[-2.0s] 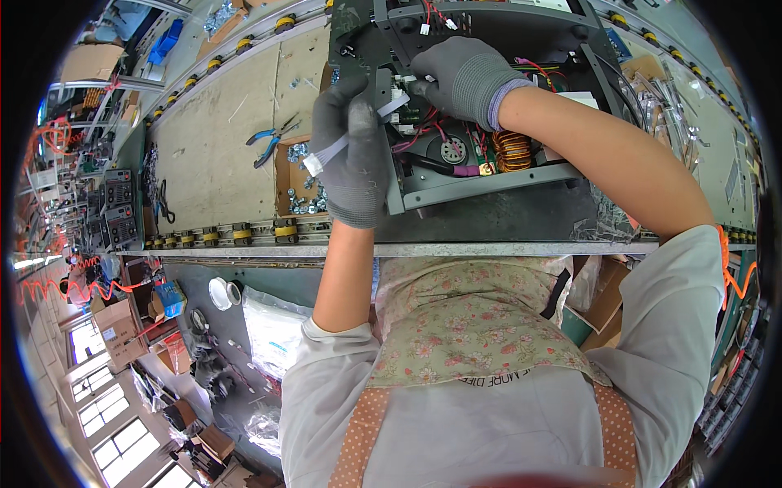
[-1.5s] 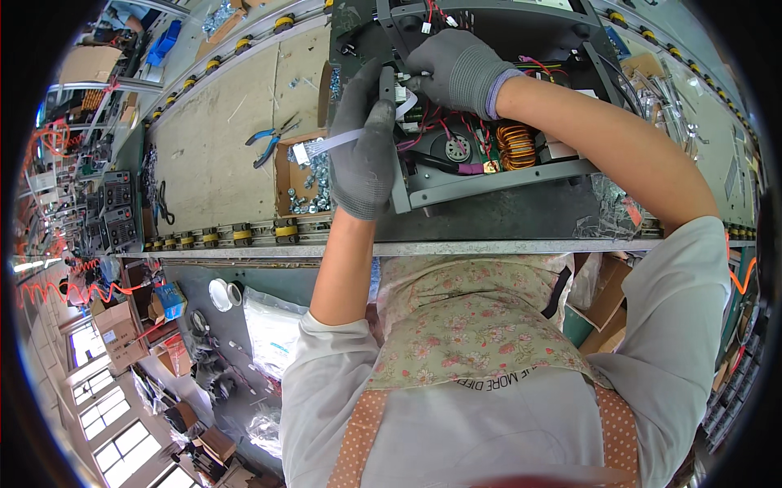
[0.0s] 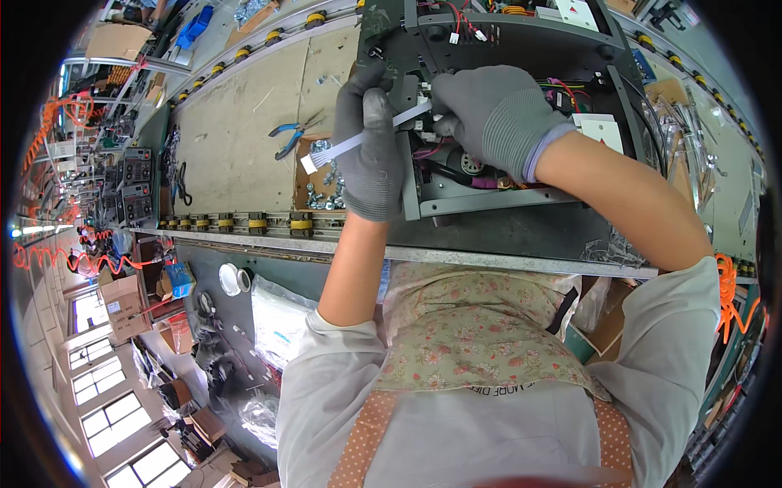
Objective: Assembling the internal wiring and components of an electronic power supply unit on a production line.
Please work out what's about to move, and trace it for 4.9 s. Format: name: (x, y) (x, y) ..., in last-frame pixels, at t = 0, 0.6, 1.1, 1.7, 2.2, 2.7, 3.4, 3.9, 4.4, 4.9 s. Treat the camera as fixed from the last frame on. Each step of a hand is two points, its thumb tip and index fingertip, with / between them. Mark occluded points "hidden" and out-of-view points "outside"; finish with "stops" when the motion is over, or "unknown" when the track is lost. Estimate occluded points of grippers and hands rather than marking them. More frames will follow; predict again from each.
open grey power supply chassis: (513, 140) (511, 138) (517, 133) (517, 139) (523, 139) (523, 139) (515, 147) (508, 143) (500, 145) (487, 142)
flat ribbon cable with white connectors: (360, 139) (360, 139) (364, 136) (367, 133) (413, 68) (491, 63) hidden hidden hidden hidden
left hand: (373, 91)/(374, 69) (382, 91)/(374, 69) (381, 97)/(372, 68) (392, 101)/(406, 79) (473, 60)/(464, 27) (507, 70)/(515, 35) (470, 135)/(458, 126) (463, 143)/(452, 128) (454, 138)/(441, 120) (473, 133)/(453, 98)
right hand: (442, 130)/(454, 113) (438, 127)/(443, 107) (436, 102)/(410, 67) (442, 90)/(447, 84) (497, 72)/(504, 64) (491, 166)/(490, 160) (575, 104)/(569, 89) (575, 105)/(570, 87) (568, 103)/(562, 84) (557, 110)/(549, 85)

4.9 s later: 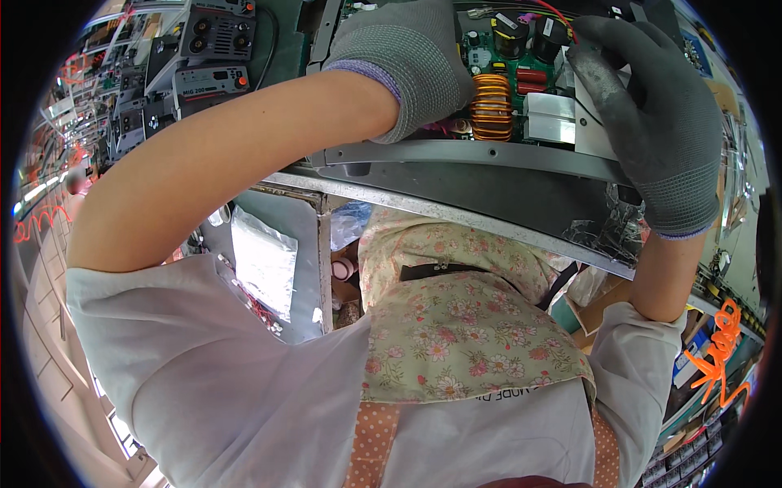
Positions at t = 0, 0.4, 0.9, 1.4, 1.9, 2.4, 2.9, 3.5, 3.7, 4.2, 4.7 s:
open grey power supply chassis: (489, 79) (489, 80) (487, 77) (490, 86) (496, 78) (496, 72) (496, 72) (514, 75) (514, 75) (519, 72) (523, 72)
left hand: (465, 65)/(446, 19) (459, 74)/(441, 34) (466, 59)/(437, 45) (451, 97)/(437, 61) (453, 76)/(452, 36) outside outside (391, 44)/outside (395, 44)/outside outside outside
right hand: (591, 58)/(583, 24) (579, 56)/(575, 23) (601, 56)/(593, 22) (592, 64)/(595, 34) (631, 36)/(615, 12) unknown

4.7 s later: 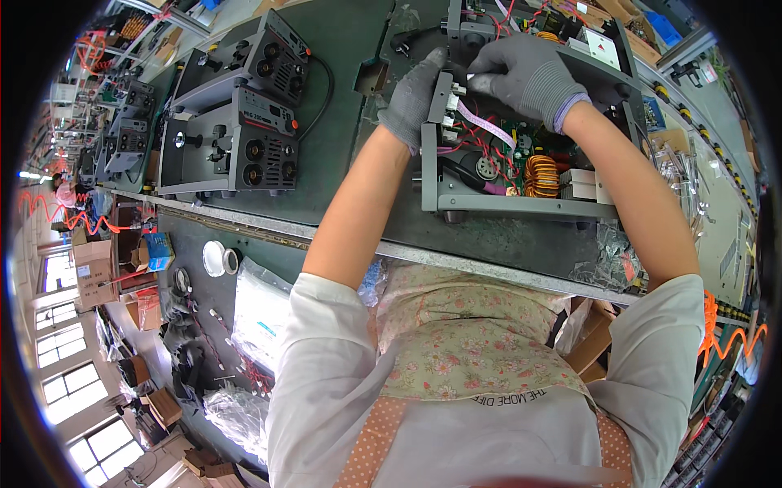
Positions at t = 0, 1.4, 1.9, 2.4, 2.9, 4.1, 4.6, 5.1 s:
open grey power supply chassis: (533, 152) (544, 155) (546, 155) (545, 156) (541, 159) (564, 182) (552, 169) (559, 171)
left hand: (428, 49)/(465, 70) (436, 54)/(476, 65) (423, 57)/(470, 59) (439, 101)/(438, 68) (483, 93)/(464, 68) (506, 109)/(493, 82) (604, 95)/(589, 78) (605, 111)/(612, 110)
right hand: (478, 80)/(480, 72) (477, 95)/(474, 82) (479, 101)/(483, 90) (620, 72)/(614, 63) (612, 106)/(614, 85) (619, 126)/(620, 113) (607, 111)/(607, 102) (635, 104)/(633, 97)

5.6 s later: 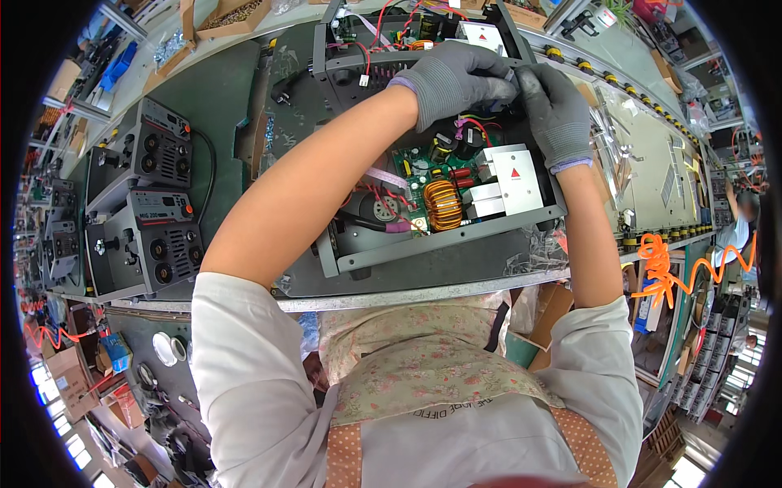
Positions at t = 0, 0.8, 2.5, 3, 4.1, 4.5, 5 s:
red wires with pink terminals: (472, 124) (472, 124) (472, 124) (472, 124) (472, 124) (500, 126) (511, 121)
left hand: (510, 96)/(503, 82) (513, 82)/(506, 71) (504, 114)/(498, 97) (488, 122)/(478, 112) (466, 103)/(474, 95) (472, 128)/(478, 121) (511, 103)/(503, 91)
right hand: (520, 77)/(522, 72) (536, 128)/(540, 123) (536, 126)/(536, 123) (519, 132)/(536, 109) (504, 161)/(502, 125) (544, 135)/(540, 112) (550, 140)/(545, 120)

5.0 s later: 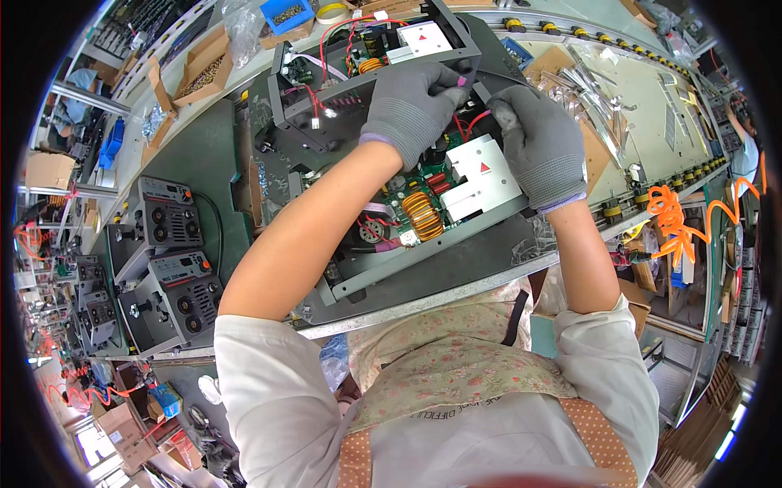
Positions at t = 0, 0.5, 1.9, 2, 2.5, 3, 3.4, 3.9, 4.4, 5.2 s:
red wires with pink terminals: (462, 116) (473, 122) (471, 116) (470, 114) (484, 109) (465, 105) (466, 105) (468, 105) hidden hidden
black power cord: (576, 136) (576, 136) (576, 136) (576, 136) (576, 136) (576, 136) (576, 136) (576, 136) (581, 132) (590, 126)
left hand: (465, 95)/(456, 85) (454, 108)/(442, 101) (445, 100)/(437, 97) (445, 103)/(437, 98) (469, 103)/(462, 91) (452, 111)/(444, 103) (451, 109)/(441, 104) (447, 112)/(436, 102) (460, 106)/(445, 97) (458, 99)/(442, 96)
right hand: (512, 122)/(500, 102) (514, 105)/(510, 92) (492, 104)/(497, 100) (493, 103)/(496, 99) (492, 97)/(496, 99) (490, 99)/(494, 95) (482, 112)/(488, 99) (481, 112)/(487, 97) (479, 115)/(484, 100) (619, 145)/(626, 140)

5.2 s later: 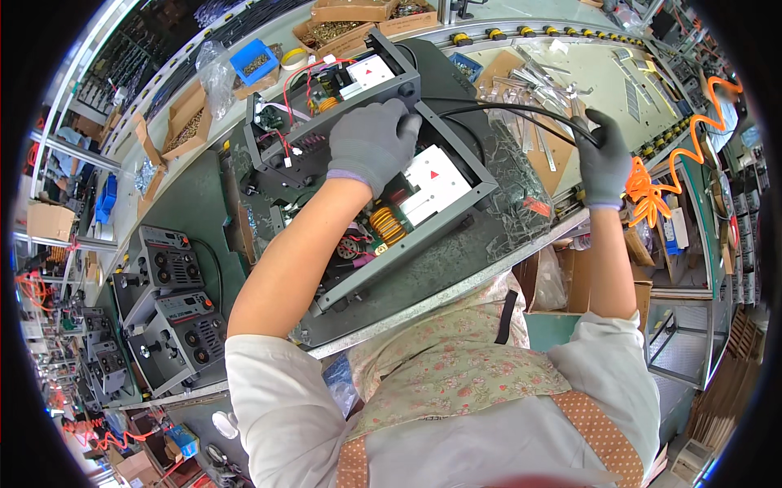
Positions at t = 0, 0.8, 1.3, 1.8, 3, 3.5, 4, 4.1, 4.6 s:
open grey power supply chassis: (385, 207) (370, 216) stops
open grey power supply chassis: (332, 102) (332, 104) (318, 109) (324, 123) (316, 126) stops
black power cord: (525, 112) (471, 209) stops
left hand: (408, 119)/(395, 120) (262, 121)/(251, 123) (245, 139)/(231, 129) (250, 89)/(238, 69) (284, 95)/(276, 95) (336, 49)/(329, 48) (337, 64)/(333, 58) (327, 63)/(320, 60) (295, 73)/(295, 74)
right hand: (570, 126)/(578, 119) (416, 55)/(420, 47) (377, 53)/(388, 51) (389, 74)/(398, 65) (373, 52)/(369, 43) (347, 58)/(349, 49) (350, 56)/(349, 49) (352, 57)/(352, 51) (360, 62)/(360, 58)

